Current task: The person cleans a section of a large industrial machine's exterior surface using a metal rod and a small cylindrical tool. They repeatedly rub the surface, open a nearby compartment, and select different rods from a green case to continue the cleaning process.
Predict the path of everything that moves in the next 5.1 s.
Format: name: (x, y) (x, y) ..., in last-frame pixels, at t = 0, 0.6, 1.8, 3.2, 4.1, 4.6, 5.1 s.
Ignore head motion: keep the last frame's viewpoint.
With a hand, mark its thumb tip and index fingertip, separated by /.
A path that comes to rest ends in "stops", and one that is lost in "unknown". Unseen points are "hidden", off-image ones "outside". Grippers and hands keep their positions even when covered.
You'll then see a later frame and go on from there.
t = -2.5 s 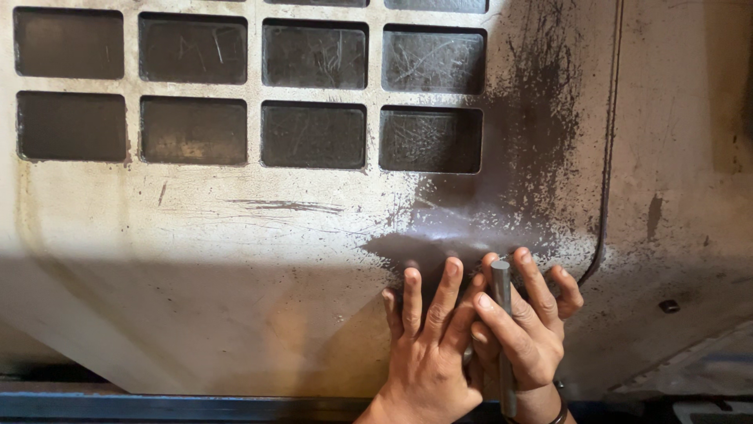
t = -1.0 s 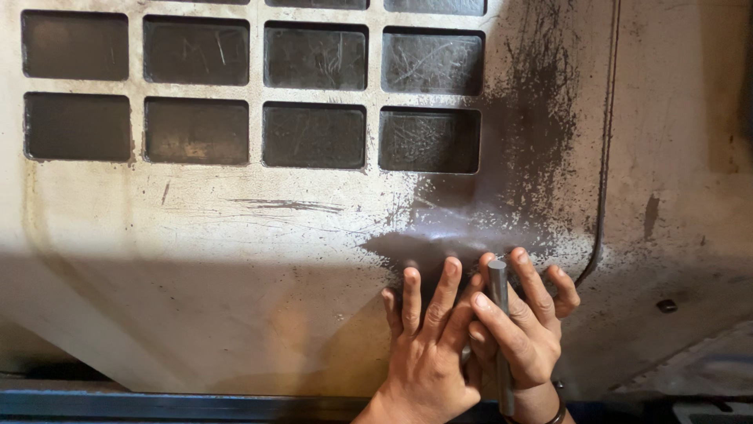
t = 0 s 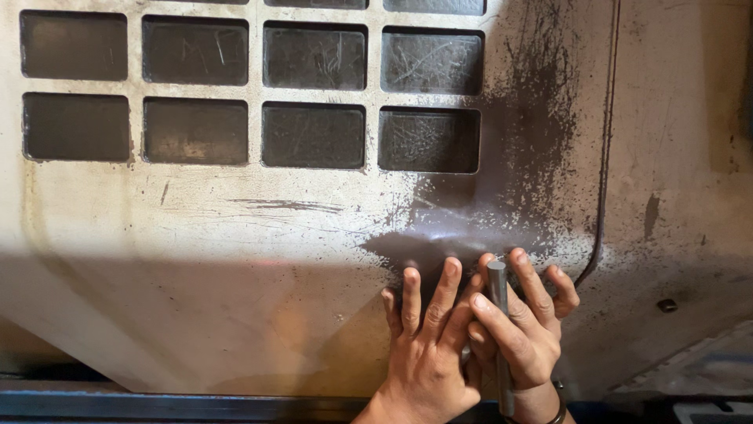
dull grey steel rod: (502, 338) hidden hidden (498, 338) (506, 357) (507, 373) (508, 391)

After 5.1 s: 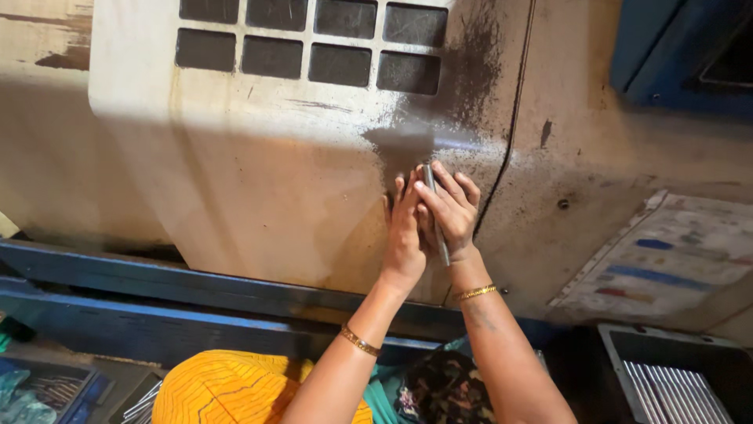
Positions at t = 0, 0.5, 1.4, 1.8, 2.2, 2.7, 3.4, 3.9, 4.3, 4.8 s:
white sliding machine door with window grid: (320, 105) (320, 105) (320, 105) (320, 105) (320, 105) (308, 104) (216, 103) (159, 85) (135, 78) (137, 81)
dull grey steel rod: (437, 216) (438, 219) (431, 209) (430, 210) (430, 209) (436, 217) (429, 240) (424, 179) (377, 143) (380, 125)
shiny machined steel rod: hidden hidden hidden hidden hidden hidden hidden hidden (338, 95) (379, 106)
left hand: (425, 213)/(418, 183) (426, 213)/(418, 183) (416, 223)/(414, 191) (423, 226)/(413, 193) (425, 227)/(414, 194) (427, 229)/(409, 194) (321, 218)/(317, 182) (275, 210)/(267, 166) (262, 204)/(253, 166) (260, 204)/(250, 166)
right hand: (423, 199)/(418, 183) (423, 200)/(420, 184) (413, 199)/(413, 181) (412, 198)/(412, 181) (412, 197)/(413, 181) (420, 210)/(422, 194) (421, 240)/(398, 225) (407, 158)/(390, 157) (380, 111)/(372, 106) (405, 107)/(388, 105)

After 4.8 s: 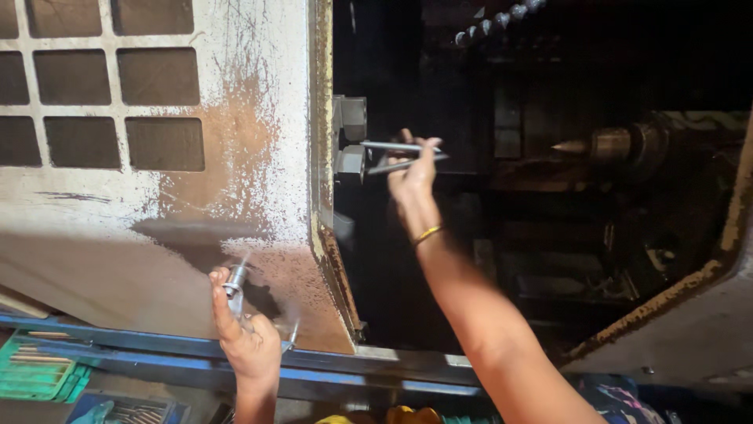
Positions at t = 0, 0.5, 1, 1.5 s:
dull grey steel rod: (407, 164) (406, 145) (377, 145) (368, 143)
shiny machined steel rod: (400, 147) (387, 170) (380, 166) (372, 162)
right hand: (437, 138)/(415, 137) (437, 122)/(406, 138) (392, 126)/(376, 148) (354, 157)/(403, 137)

